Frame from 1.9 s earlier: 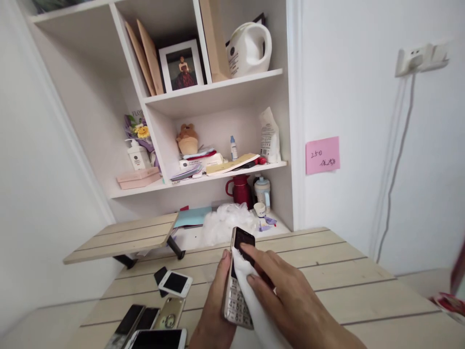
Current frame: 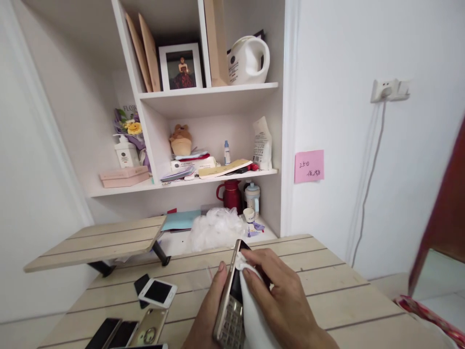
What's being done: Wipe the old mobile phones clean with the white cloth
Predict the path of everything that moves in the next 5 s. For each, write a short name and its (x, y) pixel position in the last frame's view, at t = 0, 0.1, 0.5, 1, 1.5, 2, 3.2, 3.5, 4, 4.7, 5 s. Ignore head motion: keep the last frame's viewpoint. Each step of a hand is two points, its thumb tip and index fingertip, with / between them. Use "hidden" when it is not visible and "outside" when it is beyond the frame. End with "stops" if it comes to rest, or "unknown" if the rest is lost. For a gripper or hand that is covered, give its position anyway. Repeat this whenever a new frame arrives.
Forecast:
gold keypad mobile phone: (232, 296) (232, 295) (239, 302) (234, 275) (222, 280) (218, 285) (223, 299) (228, 307) (224, 310) (217, 300) (226, 305)
white cleaning cloth: (253, 310) (249, 318) (261, 311) (226, 323) (232, 322) (242, 318) (250, 311) (261, 317) (268, 323) (247, 333) (253, 322)
left hand: (227, 292)/(225, 271) (227, 279)/(231, 270) (233, 273)/(240, 270) (233, 289)/(226, 267) (213, 261)/(230, 257) (216, 259)/(237, 264) (213, 263)/(217, 263) (221, 263)/(240, 282) (222, 266)/(247, 318) (218, 264)/(233, 271) (221, 267)/(227, 269)
right hand: (251, 273)/(241, 256) (246, 283)/(231, 272) (259, 267)/(245, 256) (239, 314)/(219, 307) (245, 321)/(225, 314) (249, 308)/(232, 301) (257, 279)/(248, 272) (261, 267)/(256, 262) (264, 266)/(256, 262) (249, 298)/(237, 296) (255, 288)/(242, 285)

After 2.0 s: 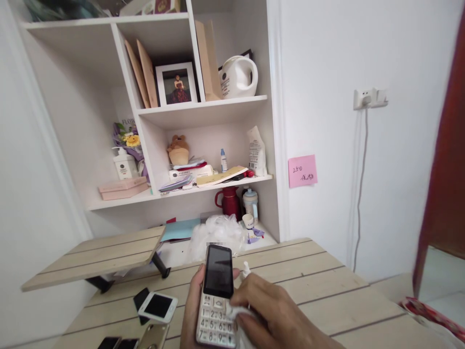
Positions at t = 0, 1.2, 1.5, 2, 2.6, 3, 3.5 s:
gold keypad mobile phone: (217, 295) (222, 308) (227, 316) (223, 318) (216, 310) (226, 315) (216, 301)
white cleaning cloth: (243, 328) (250, 320) (261, 325) (267, 331) (246, 343) (252, 331) (237, 320)
left hand: (215, 268)/(236, 272) (211, 272)/(216, 272) (219, 272)/(238, 290) (220, 274)/(245, 326) (216, 273)/(231, 279) (220, 276)/(226, 278) (215, 271)/(226, 265)
right hand: (248, 316)/(231, 309) (254, 286)/(245, 279) (258, 273)/(253, 269) (260, 273)/(253, 269) (247, 305)/(235, 304) (252, 295)/(239, 293) (240, 336)/(221, 304)

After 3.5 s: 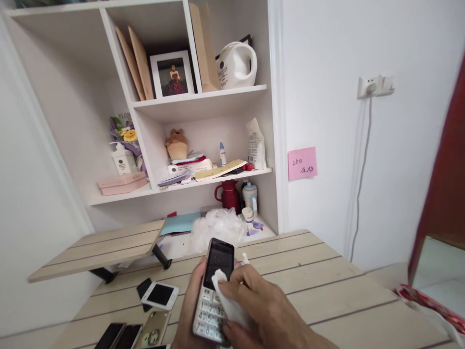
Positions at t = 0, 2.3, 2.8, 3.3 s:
gold keypad mobile phone: (213, 290) hidden (230, 287) hidden
white cleaning cloth: (232, 306) (244, 323) (227, 325) (257, 317)
right hand: (235, 321)/(218, 292) (242, 294)/(222, 268) (238, 321)/(213, 308) (250, 278)/(232, 259)

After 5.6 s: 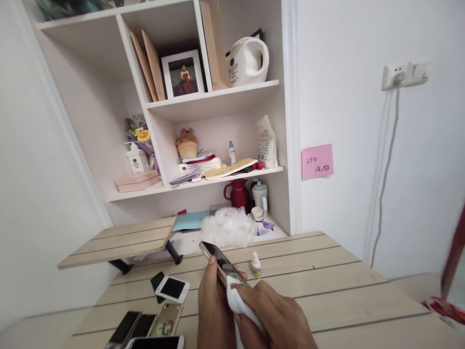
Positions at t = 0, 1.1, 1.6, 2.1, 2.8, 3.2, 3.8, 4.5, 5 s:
gold keypad mobile phone: (224, 269) (225, 288) (236, 297) (238, 296) (232, 299) (227, 286) (253, 299) (244, 296) (247, 299)
white cleaning cloth: (241, 306) (254, 308) (273, 309) (276, 311) (274, 310) (232, 321) (285, 301) (262, 306) (279, 310)
left hand: (217, 261)/(223, 263) (217, 261)/(228, 261) (230, 267)/(233, 268) (230, 269)/(229, 263) (234, 268)/(239, 277) (225, 261)/(236, 277) (244, 270)/(265, 277) (249, 274)/(254, 259) (238, 262)/(261, 266)
right hand: (248, 313)/(233, 296) (255, 296)/(237, 286) (271, 267)/(258, 266) (268, 267)/(255, 252) (269, 268)/(257, 256) (239, 338)/(227, 326) (279, 261)/(271, 247) (260, 291)/(248, 273) (268, 272)/(253, 261)

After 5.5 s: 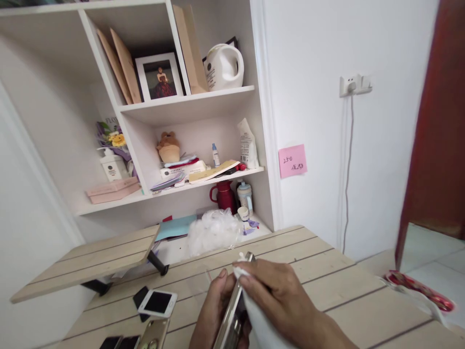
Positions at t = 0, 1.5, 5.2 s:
white cleaning cloth: (260, 318) (263, 311) (221, 346)
right hand: (245, 280)/(233, 281) (256, 255)/(251, 275) (221, 329)/(214, 305)

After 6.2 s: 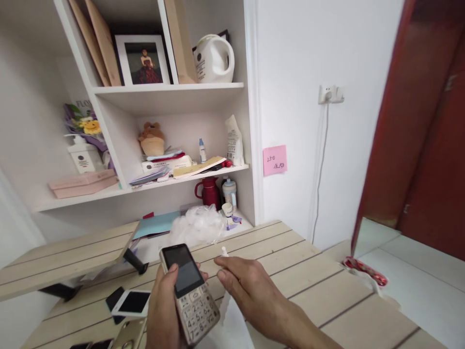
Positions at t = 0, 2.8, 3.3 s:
gold keypad mobile phone: (189, 293) (283, 245) (283, 245)
white cleaning cloth: (230, 328) outside outside
left hand: (180, 267)/(184, 259) outside/(261, 341) outside
right hand: (222, 276)/(212, 269) (293, 265)/(294, 254) (229, 336)/(226, 331)

